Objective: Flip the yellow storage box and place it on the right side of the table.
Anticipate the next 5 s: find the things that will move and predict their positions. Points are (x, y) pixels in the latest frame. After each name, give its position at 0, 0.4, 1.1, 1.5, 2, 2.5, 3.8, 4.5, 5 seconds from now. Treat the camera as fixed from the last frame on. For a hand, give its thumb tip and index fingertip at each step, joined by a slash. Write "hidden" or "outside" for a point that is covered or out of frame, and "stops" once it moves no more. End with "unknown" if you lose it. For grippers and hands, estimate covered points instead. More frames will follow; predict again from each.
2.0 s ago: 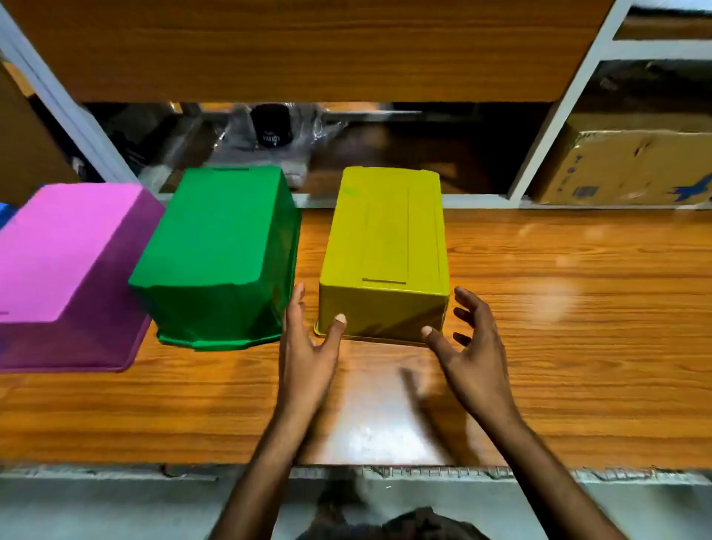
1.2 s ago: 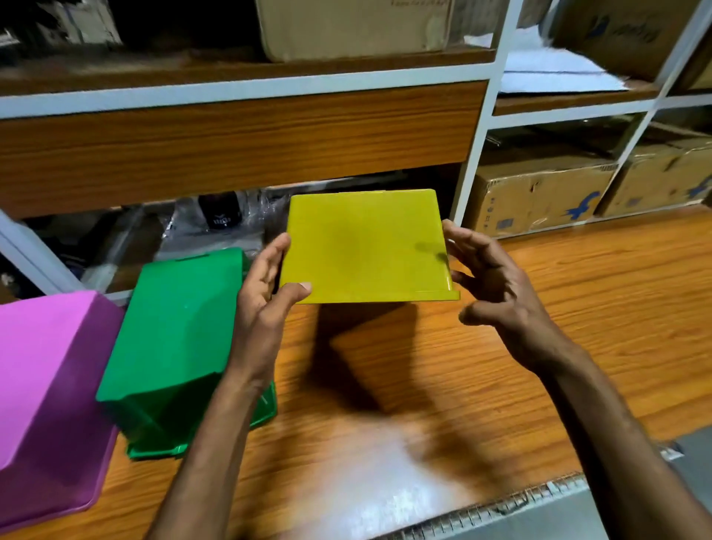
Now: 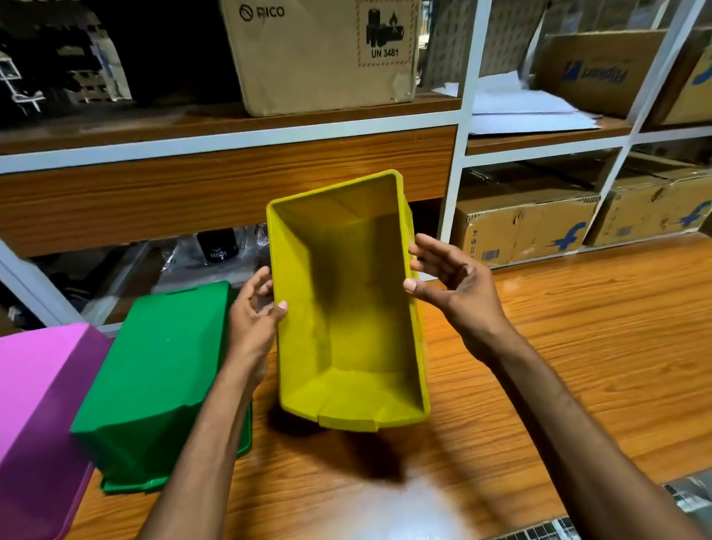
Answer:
yellow storage box: (347, 301) (367, 323) (421, 348) (453, 407) (640, 506) outside outside outside (710, 268)
left hand: (285, 308)/(268, 273) (304, 321)/(299, 299) (358, 359)/(345, 301) (387, 407)/(368, 356) (549, 489)/(537, 423) outside outside outside outside
right hand: (407, 288)/(419, 240) (423, 313)/(429, 253) (497, 339)/(495, 279) (540, 392)/(541, 336) outside outside outside outside outside

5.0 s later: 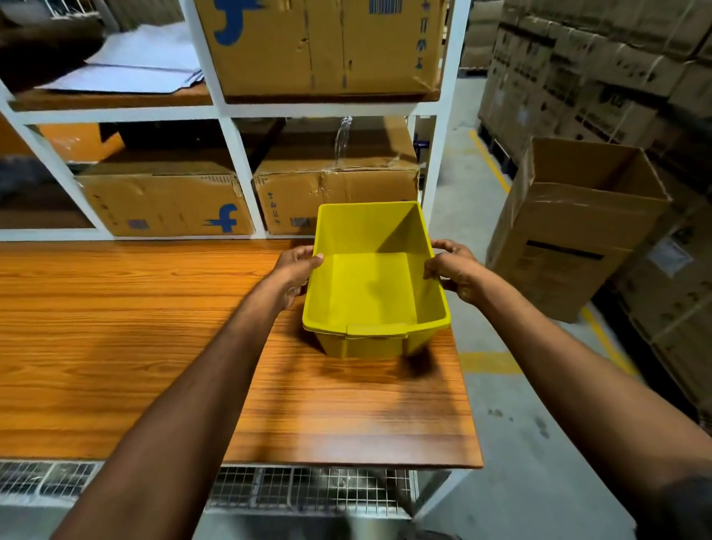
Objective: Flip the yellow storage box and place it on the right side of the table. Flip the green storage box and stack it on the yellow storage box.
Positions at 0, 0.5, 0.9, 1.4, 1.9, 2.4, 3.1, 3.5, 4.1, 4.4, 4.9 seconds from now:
left hand: (323, 258)/(321, 251) (323, 251)/(319, 248) (285, 283)/(273, 263) (201, 477)/(167, 430) outside outside outside outside outside outside outside
right hand: (429, 278)/(421, 247) (425, 272)/(426, 245) (418, 283)/(430, 247) (294, 462)/(288, 414) outside outside outside outside outside outside outside

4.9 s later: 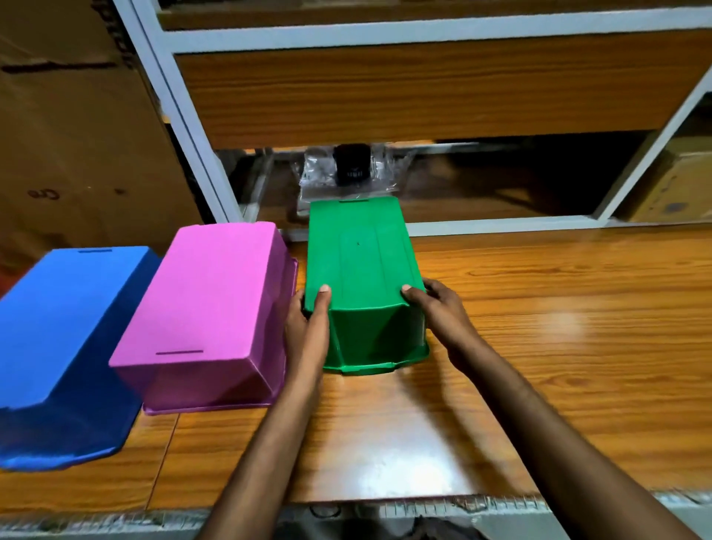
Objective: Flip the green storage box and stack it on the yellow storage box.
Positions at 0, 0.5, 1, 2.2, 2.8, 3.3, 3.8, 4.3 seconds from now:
green storage box: (363, 284) (397, 240) (408, 225) (413, 276) (426, 288) (430, 312) (491, 324) outside
left hand: (323, 288)/(325, 285) (338, 242)/(325, 207) (366, 266)/(334, 208) (347, 288)/(341, 270) (377, 280)/(363, 232) (390, 246)/(380, 233) (421, 290)/(428, 272) (675, 421)/(675, 364)
right hand: (406, 288)/(408, 278) (482, 266)/(468, 199) (496, 240)/(501, 184) (461, 263)/(467, 216) (497, 290)/(491, 255) (501, 311)/(479, 293) (586, 346)/(586, 309) outside

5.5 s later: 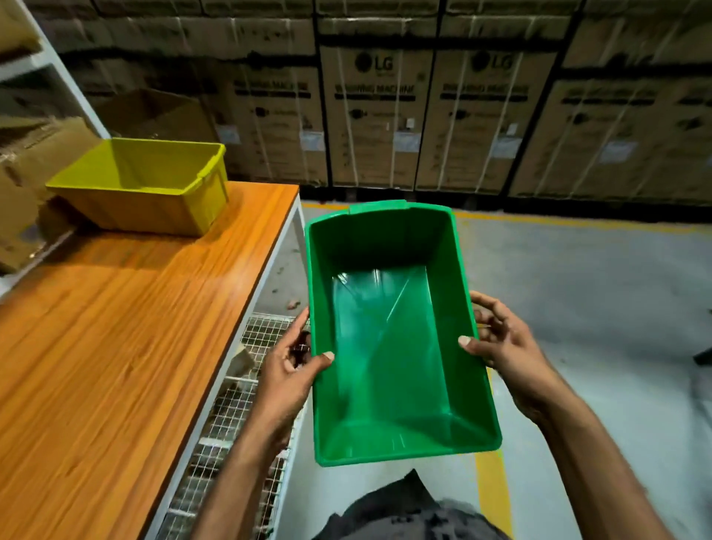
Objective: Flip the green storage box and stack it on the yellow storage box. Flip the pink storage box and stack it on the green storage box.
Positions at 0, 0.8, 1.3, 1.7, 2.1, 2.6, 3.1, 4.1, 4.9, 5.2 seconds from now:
green storage box: (395, 334) (365, 126) (301, 101) (184, 58) (97, 65) (127, 122) (147, 150) (145, 156) stops
left hand: (329, 360)/(310, 304) (348, 157)/(314, 130) (266, 114)/(234, 87) (162, 86)/(109, 49) (88, 100)/(28, 68) (90, 134)/(61, 125) (116, 159)/(104, 156) (146, 125)/(121, 113) (239, 207)/(212, 194) (287, 276)/(253, 269)
right hand: (460, 347)/(458, 296) (409, 126)/(399, 91) (328, 72)/(302, 54) (230, 55)/(203, 21) (155, 68)/(123, 40) (152, 95)/(130, 80) (167, 123)/(148, 122) (183, 108)/(167, 94) (257, 188)/(236, 176) (285, 256)/(254, 242)

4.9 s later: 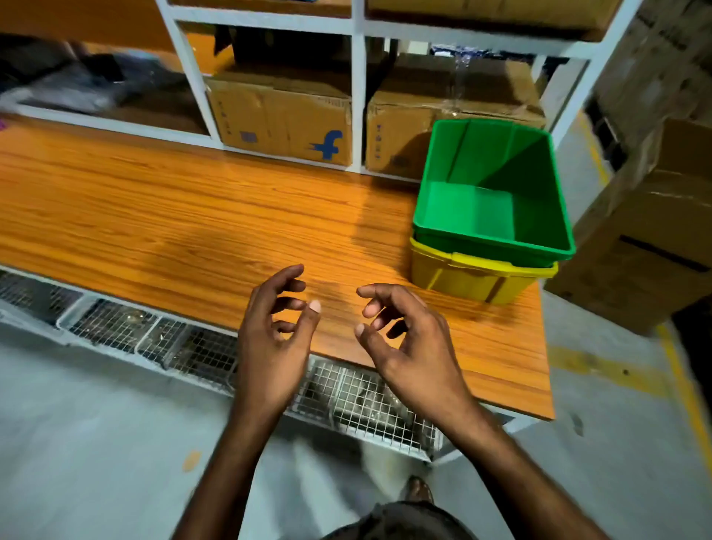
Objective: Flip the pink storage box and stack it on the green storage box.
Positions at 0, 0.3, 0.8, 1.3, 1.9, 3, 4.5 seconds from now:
pink storage box: (2, 124) (2, 124) (2, 124) (2, 124) (2, 124) outside outside
left hand: (307, 311)/(294, 271) (134, 386)/(108, 337) outside outside outside outside outside
right hand: (354, 332)/(352, 297) (202, 384)/(196, 337) (21, 354)/(12, 319) outside outside outside outside

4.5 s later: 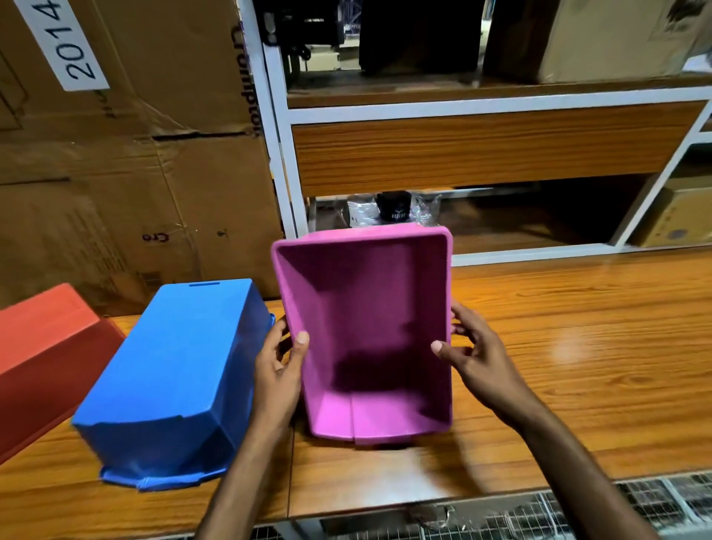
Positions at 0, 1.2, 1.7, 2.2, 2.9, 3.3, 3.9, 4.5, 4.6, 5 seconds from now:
pink storage box: (367, 332) (400, 345) (420, 361) (534, 437) outside outside outside outside outside outside
left hand: (305, 334)/(301, 319) (336, 314)/(330, 288) (352, 354)/(343, 296) (456, 389)/(463, 339) outside outside outside outside outside outside
right hand: (432, 345)/(439, 295) (462, 335)/(465, 289) (487, 369)/(491, 317) (653, 487)/(663, 409) outside unknown

